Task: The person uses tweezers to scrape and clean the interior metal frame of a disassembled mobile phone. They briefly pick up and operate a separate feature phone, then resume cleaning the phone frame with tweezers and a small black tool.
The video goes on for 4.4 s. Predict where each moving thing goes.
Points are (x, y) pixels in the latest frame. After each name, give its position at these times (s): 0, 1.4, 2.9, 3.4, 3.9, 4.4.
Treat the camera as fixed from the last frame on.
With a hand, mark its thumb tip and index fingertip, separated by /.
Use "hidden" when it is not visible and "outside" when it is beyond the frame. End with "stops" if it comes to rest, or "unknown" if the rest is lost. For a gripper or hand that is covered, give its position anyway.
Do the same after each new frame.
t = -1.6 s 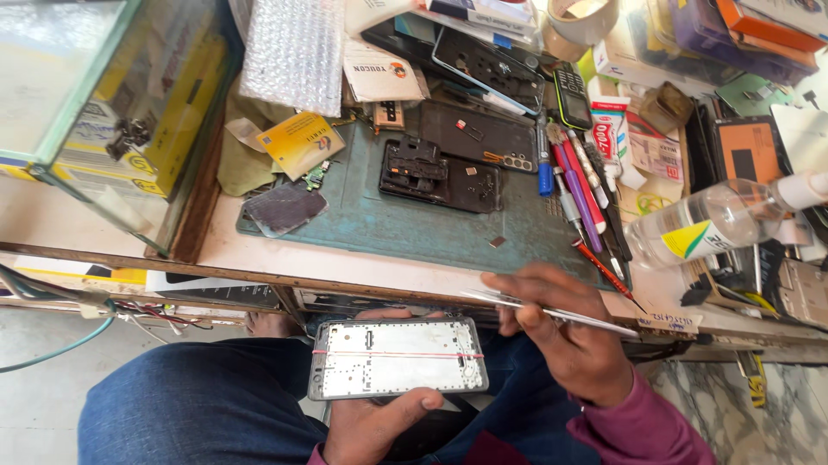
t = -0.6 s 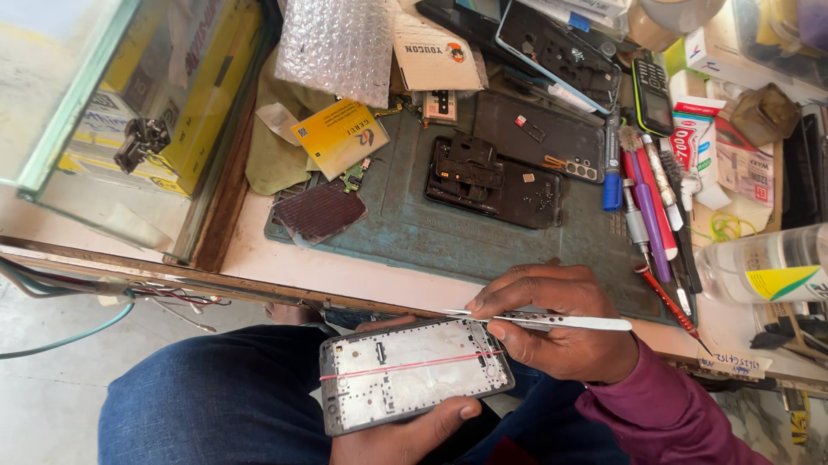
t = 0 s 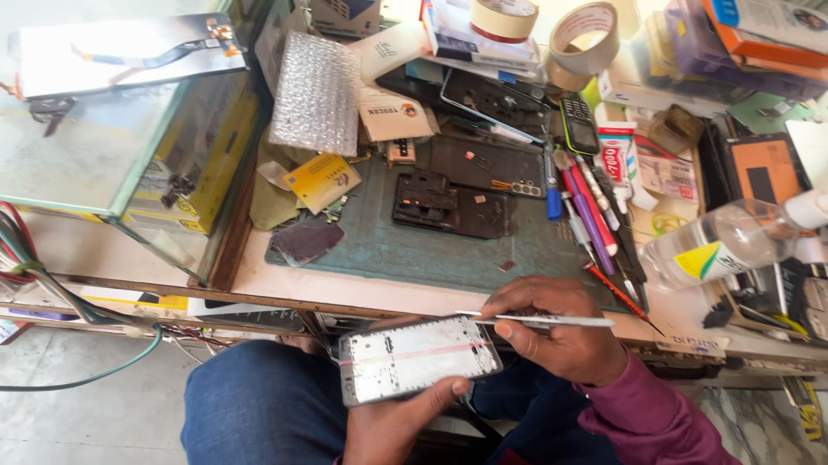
silver phone frame with red rubber band: (418, 358) (416, 374) stops
perforated metal tweezers: (540, 318) (523, 310) (513, 331) (509, 326) (516, 321) (506, 322)
left hand: (462, 387)/(425, 323) (466, 407)/(412, 332) (458, 401)/(423, 344) (459, 401)/(431, 351) (460, 403)/(435, 349) (463, 401)/(424, 339)
right hand: (501, 328)/(492, 312) (484, 322)/(472, 311) (473, 345)/(468, 332) (469, 343)/(463, 328) (472, 338)/(474, 325) (460, 335)/(471, 324)

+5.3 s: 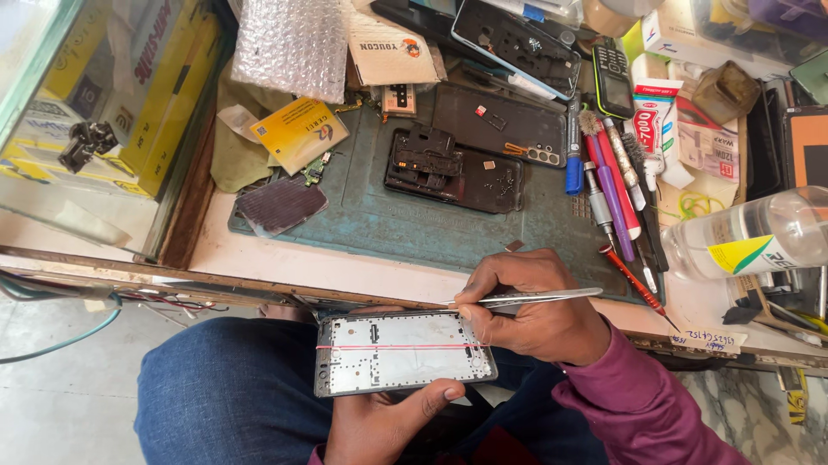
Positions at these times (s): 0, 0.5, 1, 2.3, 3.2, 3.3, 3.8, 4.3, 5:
silver phone frame with red rubber band: (404, 351) (403, 350) (404, 353) (403, 348) (442, 435) (447, 438) (433, 414) (402, 350) (400, 346)
perforated metal tweezers: (523, 298) (517, 294) (515, 309) (510, 313) (578, 390) (580, 402) (613, 383) (569, 338) (541, 316)
left hand: (451, 385)/(411, 315) (448, 383)/(416, 321) (453, 391)/(430, 330) (452, 386)/(433, 336) outside/(468, 385) outside/(470, 382) outside/(455, 366) (449, 392)/(401, 308) (447, 383)/(403, 307)
right hand: (462, 315)/(470, 303) (461, 319)/(463, 296) (465, 322)/(470, 310) (452, 321)/(460, 312) (514, 376)/(516, 362) (517, 382)/(519, 371) (547, 380)/(536, 363) (514, 330)/(499, 298) (489, 319)/(486, 303)

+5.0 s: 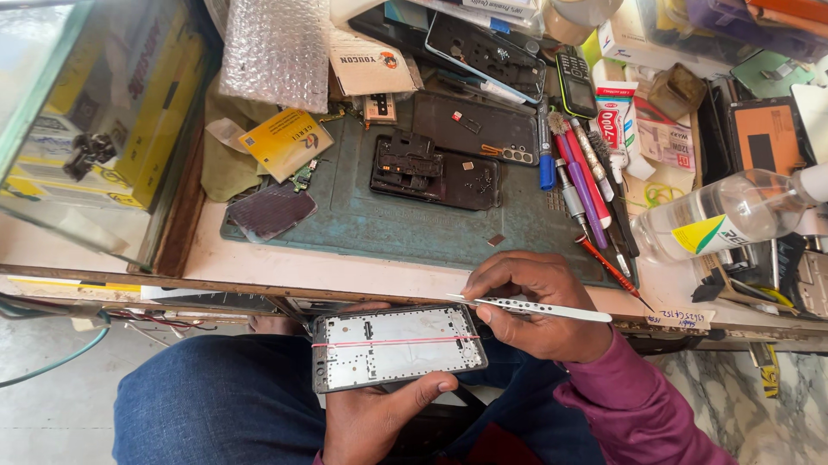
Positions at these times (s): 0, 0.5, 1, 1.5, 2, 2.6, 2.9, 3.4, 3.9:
left hand: (445, 378)/(398, 308) (441, 380)/(392, 310) (446, 377)/(413, 320) (449, 375)/(424, 329) (440, 373)/(413, 325) (443, 377)/(419, 330) (439, 375)/(394, 312) (438, 372)/(416, 328) (440, 374)/(416, 330)

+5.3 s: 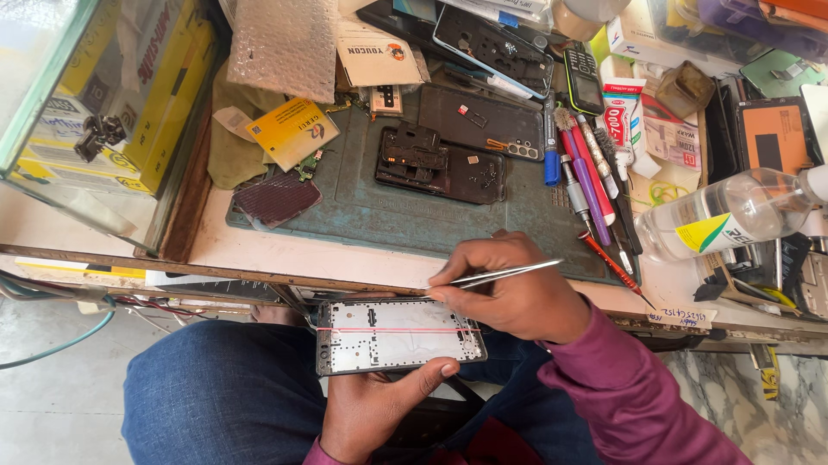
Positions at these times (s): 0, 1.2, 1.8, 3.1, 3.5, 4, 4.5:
silver phone frame with red rubber band: (400, 335) (401, 331) (404, 330) (409, 340) (424, 354) (428, 355) (431, 363)
perforated metal tweezers: (493, 275) (451, 283) (440, 282) (520, 249) (542, 233) stops
left hand: (446, 367)/(429, 327) (446, 365)/(428, 323) (454, 363)/(430, 321) (452, 379)/(438, 331) (464, 396)/(428, 315) (463, 402)/(429, 314) (464, 410)/(434, 318)
right hand: (434, 299)/(444, 289) (401, 300)/(411, 288) (395, 300)/(405, 288) (491, 264)/(536, 262) (606, 177)/(609, 161) (611, 182)/(622, 142) (606, 150)/(607, 125)

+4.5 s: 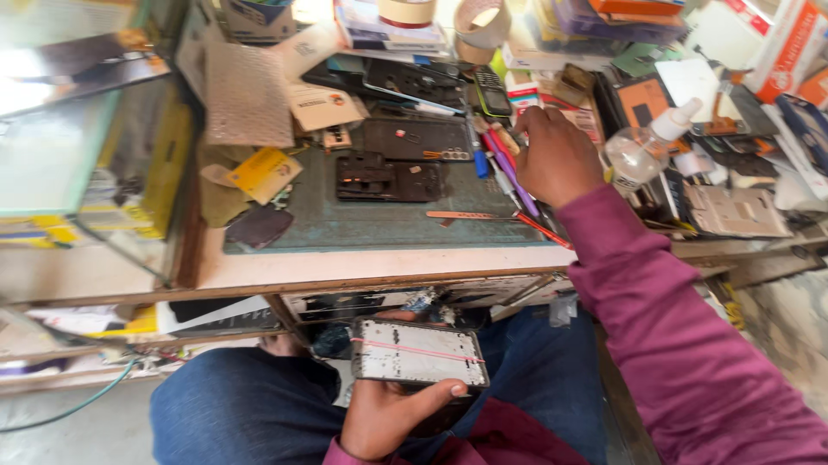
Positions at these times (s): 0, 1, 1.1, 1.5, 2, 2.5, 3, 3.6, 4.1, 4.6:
silver phone frame with red rubber band: (418, 354) (391, 347) (389, 346) (389, 359) (393, 369) (393, 372) (397, 372) stops
dark blue keypad feature phone: hidden (214, 16) (261, 33) (509, 202) (499, 259) (495, 266) (496, 265) (493, 268) (492, 270) (500, 275)
left hand: (454, 388)/(414, 315) (434, 373)/(385, 311) (435, 371)/(380, 309) (436, 384)/(385, 320) (437, 392)/(388, 328) (439, 396)/(385, 332) (445, 400)/(390, 332) stops
right hand: (528, 146)/(523, 126) (237, 8)/(238, 62) (293, 48)/(286, 77) (544, 193)/(527, 176) (498, 272)/(495, 223) (495, 279)/(493, 231) (496, 279)/(492, 233) (492, 281)/(486, 239) (492, 285)/(486, 237) (510, 286)/(493, 237)

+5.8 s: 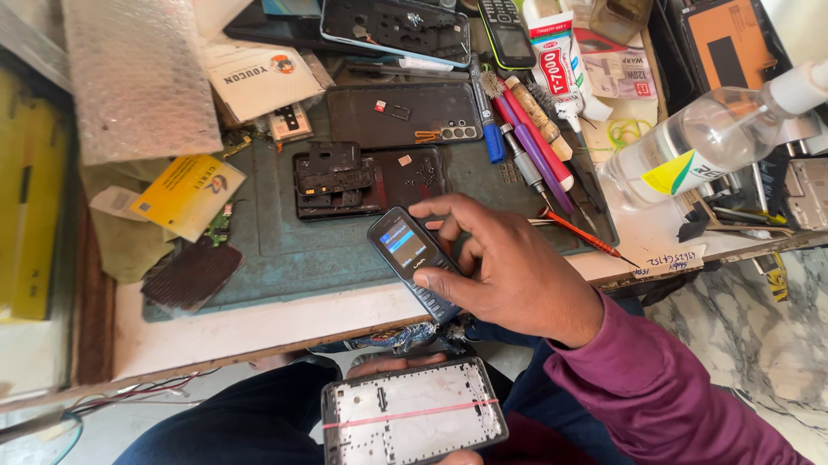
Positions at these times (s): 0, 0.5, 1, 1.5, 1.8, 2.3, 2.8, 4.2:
silver phone frame with red rubber band: (413, 415) (408, 419) (405, 413) (397, 410) (396, 405) (410, 439) (428, 436) (414, 397)
perforated metal tweezers: hidden (487, 227) (639, 218) hidden hidden hidden (595, 335) (489, 341)
dark blue keypad feature phone: (418, 265) (423, 266) (423, 266) (420, 265) (507, 220) (503, 210) stops
left hand: (464, 440)/(392, 360) (467, 442)/(395, 358) (464, 439)/(389, 359) (458, 429)/(385, 352) (452, 430)/(380, 354) (399, 461)/(388, 370) (369, 409)/(412, 368) (471, 428)/(393, 342)
right hand: (424, 282)/(419, 212) (510, 241)/(497, 209) (574, 213)/(571, 220) (420, 304)/(442, 229) (490, 251)/(531, 185) (565, 254)/(577, 235) (604, 320)/(532, 308) (437, 361)/(437, 339)

